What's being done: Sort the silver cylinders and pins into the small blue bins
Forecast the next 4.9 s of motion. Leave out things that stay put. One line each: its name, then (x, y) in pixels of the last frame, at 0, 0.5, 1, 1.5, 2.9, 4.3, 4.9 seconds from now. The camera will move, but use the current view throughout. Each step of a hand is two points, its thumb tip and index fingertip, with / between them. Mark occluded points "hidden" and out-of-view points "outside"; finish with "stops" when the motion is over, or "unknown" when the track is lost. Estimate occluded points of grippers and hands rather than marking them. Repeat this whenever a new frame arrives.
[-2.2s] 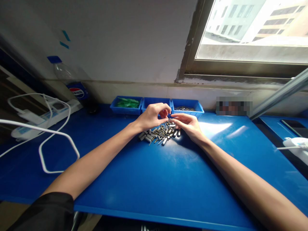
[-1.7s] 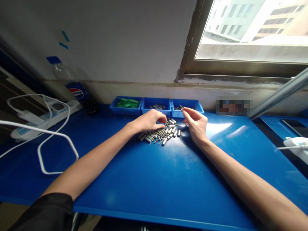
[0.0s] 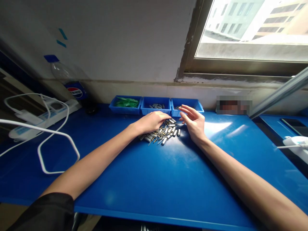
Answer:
left hand: (164, 121)/(173, 120) (161, 122)/(165, 124) (165, 119)/(168, 116) (168, 119)/(171, 115) (167, 117)/(172, 109) (163, 117)/(167, 118) (172, 115)/(169, 118)
right hand: (181, 112)/(182, 106) (180, 113)/(179, 109) (177, 116)/(176, 113) (174, 119)/(172, 117) (175, 118)/(173, 113) (180, 113)/(178, 111) (174, 118)/(174, 117)

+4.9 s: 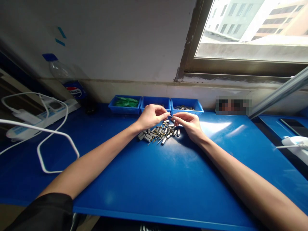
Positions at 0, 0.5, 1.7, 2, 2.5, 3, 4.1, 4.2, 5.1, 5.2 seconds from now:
left hand: (172, 115)/(169, 118) (166, 125)/(168, 127) (169, 121)/(167, 119) (170, 120)/(169, 117) (164, 125)/(172, 126) (164, 123)/(164, 124) (172, 116)/(170, 115) (170, 116)/(169, 116) stops
right hand: (174, 118)/(173, 117) (180, 112)/(181, 104) (171, 121)/(170, 118) (172, 121)/(171, 118) (180, 113)/(180, 106) (179, 113)/(178, 109) (173, 121)/(173, 119) (174, 118)/(174, 117) (176, 115)/(177, 110) (174, 117)/(174, 112)

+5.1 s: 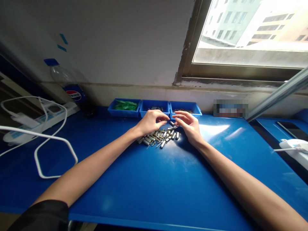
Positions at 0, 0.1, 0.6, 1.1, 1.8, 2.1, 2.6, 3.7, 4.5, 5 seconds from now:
small silver cylinder: hidden (169, 119) (161, 112) hidden hidden hidden hidden hidden hidden hidden
left hand: (167, 122)/(170, 120) (169, 121)/(170, 118) (163, 112)/(162, 110) (162, 121)/(165, 120) (164, 122)/(168, 121) (170, 123)/(170, 120) (168, 130)/(173, 130) (168, 121)/(167, 117) (170, 130)/(172, 132) (165, 125)/(169, 121)
right hand: (175, 118)/(175, 113) (173, 121)/(173, 115) (171, 122)/(171, 119) (175, 119)/(174, 117) (172, 121)/(172, 117) (172, 123)/(170, 121) (180, 116)/(181, 107) (171, 124)/(171, 121) (182, 117)/(182, 110) (181, 118)/(180, 113)

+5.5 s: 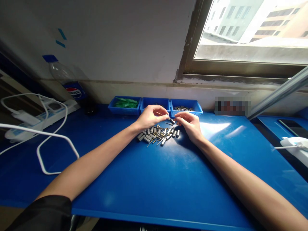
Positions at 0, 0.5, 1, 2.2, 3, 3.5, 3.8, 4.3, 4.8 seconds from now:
small silver cylinder: (168, 116) (159, 105) hidden hidden hidden hidden hidden hidden hidden
small silver cylinder: (173, 121) (172, 120) (171, 119) (160, 107) hidden hidden hidden hidden hidden
left hand: (172, 118)/(169, 115) (161, 106)/(160, 104) (166, 117)/(167, 116) (161, 107)/(161, 109) (164, 125)/(164, 126) (165, 121)/(166, 122) (165, 122)/(167, 121) (162, 129)/(163, 129) (163, 126)/(162, 127)
right hand: (176, 118)/(175, 117) (173, 119)/(173, 119) (171, 119)/(173, 117) (168, 125)/(168, 125) (172, 123)/(171, 123) (171, 121)/(170, 119) (169, 124)/(168, 120) (177, 117)/(178, 108) (177, 119)/(176, 112)

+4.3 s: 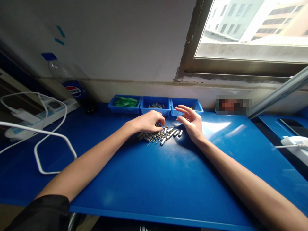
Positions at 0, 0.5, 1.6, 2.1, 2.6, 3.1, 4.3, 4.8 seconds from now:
thin metal pin: hidden hidden hidden hidden (161, 123) (164, 116) hidden hidden
left hand: (162, 128)/(164, 128) (163, 125)/(163, 126) (158, 123)/(159, 123) (159, 125)/(162, 123) (161, 123)/(162, 119) (166, 113)/(164, 110) (157, 122)/(162, 124) (168, 118)/(167, 112)
right hand: (177, 116)/(178, 107) (177, 118)/(176, 111) (179, 114)/(179, 107) (177, 115)/(177, 111) (177, 116)/(176, 112) (170, 122)/(170, 117) (179, 114)/(178, 110) (172, 121)/(170, 114)

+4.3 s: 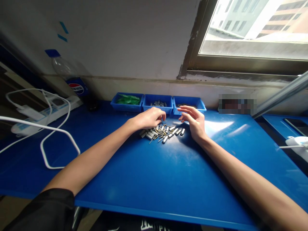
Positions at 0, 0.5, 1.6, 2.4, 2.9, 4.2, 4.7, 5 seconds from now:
thin metal pin: hidden hidden hidden (164, 119) (171, 115) hidden hidden hidden
left hand: (159, 121)/(164, 122) (170, 116)/(170, 110) (160, 125)/(165, 123) (163, 121)/(167, 119) (170, 117)/(168, 114) (160, 123)/(163, 120) (171, 113)/(168, 112) (171, 118)/(168, 117)
right hand: (182, 113)/(180, 108) (174, 119)/(173, 113) (183, 112)/(181, 108) (182, 113)/(179, 110) (175, 118)/(174, 113) (182, 112)/(181, 108) (172, 119)/(172, 114) (173, 118)/(174, 117)

